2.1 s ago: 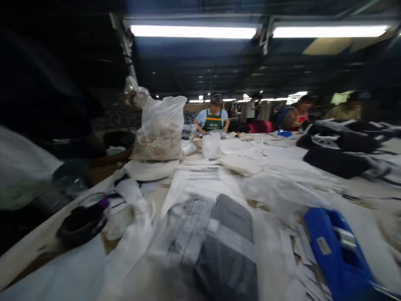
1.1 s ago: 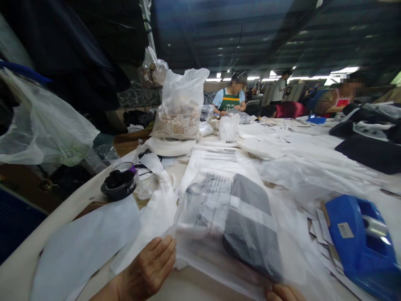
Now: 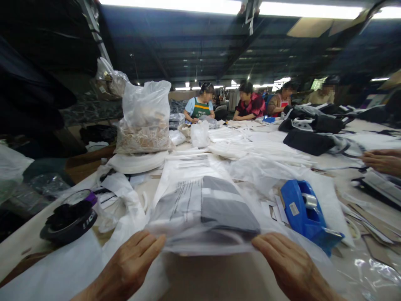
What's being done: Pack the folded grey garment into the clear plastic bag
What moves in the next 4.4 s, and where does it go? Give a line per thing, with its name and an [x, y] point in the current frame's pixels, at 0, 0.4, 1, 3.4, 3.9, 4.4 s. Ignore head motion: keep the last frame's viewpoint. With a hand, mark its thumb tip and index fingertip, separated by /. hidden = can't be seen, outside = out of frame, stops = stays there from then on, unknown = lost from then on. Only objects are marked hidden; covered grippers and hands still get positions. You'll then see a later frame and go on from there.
clear plastic bag with folded grey garment: [204, 213] [205, 186] [205, 208] [203, 188] [199, 214] [198, 230]
left hand: [154, 248]/[167, 242] [164, 157]/[159, 168] [167, 167]/[154, 181] [167, 155]/[150, 159] [157, 273]/[169, 254] [157, 297]/[168, 284]
right hand: [269, 250]/[254, 251] [259, 144]/[257, 149] [268, 157]/[270, 165] [243, 155]/[244, 156] [255, 257]/[237, 243] [257, 286]/[239, 280]

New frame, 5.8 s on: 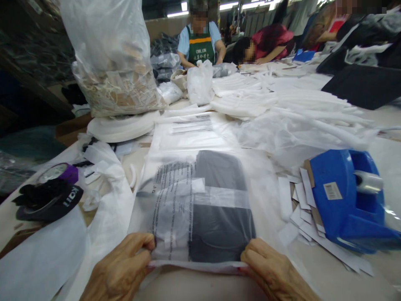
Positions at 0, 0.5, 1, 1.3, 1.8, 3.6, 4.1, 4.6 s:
left hand: [150, 260]/[147, 267] [156, 250]/[148, 264] [208, 255]/[204, 255] [207, 247]/[200, 258] [202, 243]/[198, 252] unknown
right hand: [241, 261]/[249, 277] [237, 247]/[245, 268] [234, 246]/[244, 266] [235, 249]/[242, 266] [290, 287]/[274, 283] [309, 224]/[306, 234] [292, 244]/[292, 251] [306, 251]/[301, 235]

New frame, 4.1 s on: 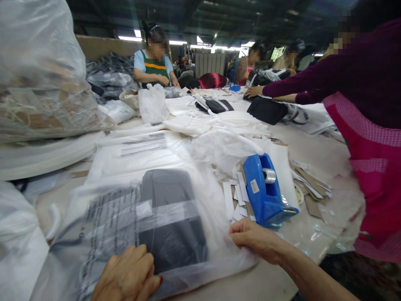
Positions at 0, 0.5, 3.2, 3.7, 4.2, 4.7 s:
clear plastic bag with folded grey garment: [145, 232] [146, 231] hidden hidden [137, 242] [136, 239]
right hand: [234, 241]/[234, 248] [235, 245]/[234, 231] [292, 194]/[288, 205] [288, 226]/[282, 235] outside [182, 266]/[188, 272]

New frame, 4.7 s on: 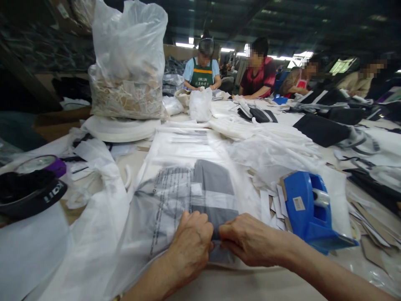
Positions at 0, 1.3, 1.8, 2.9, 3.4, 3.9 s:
left hand: [208, 241]/[207, 245] [210, 240]/[208, 245] [205, 238]/[207, 244] [113, 274]/[94, 295] [110, 251]/[106, 267] [132, 250]/[122, 258]
right hand: [227, 245]/[231, 251] [220, 239]/[231, 226] [222, 275]/[209, 255] unknown

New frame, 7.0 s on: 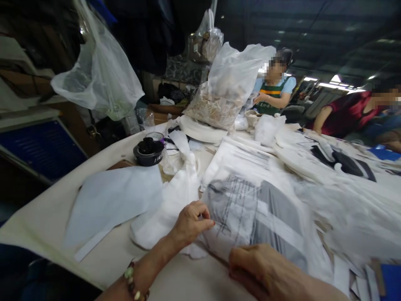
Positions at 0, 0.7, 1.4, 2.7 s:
clear plastic bag with folded grey garment: [254, 217] [248, 217] [250, 213] [249, 198]
left hand: [211, 224]/[206, 225] [210, 222]/[206, 224] [209, 220]/[206, 224] [223, 183]/[209, 171]

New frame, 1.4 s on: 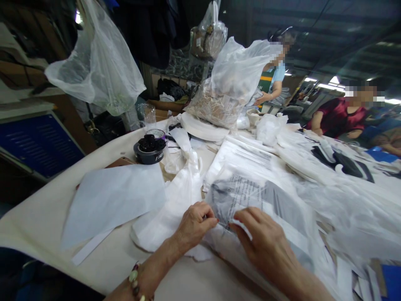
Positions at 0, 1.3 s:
clear plastic bag with folded grey garment: [258, 213] [254, 198]
left hand: [215, 220]/[212, 224] [229, 182]/[214, 169]
right hand: [233, 226]/[230, 220] [324, 261]/[316, 241]

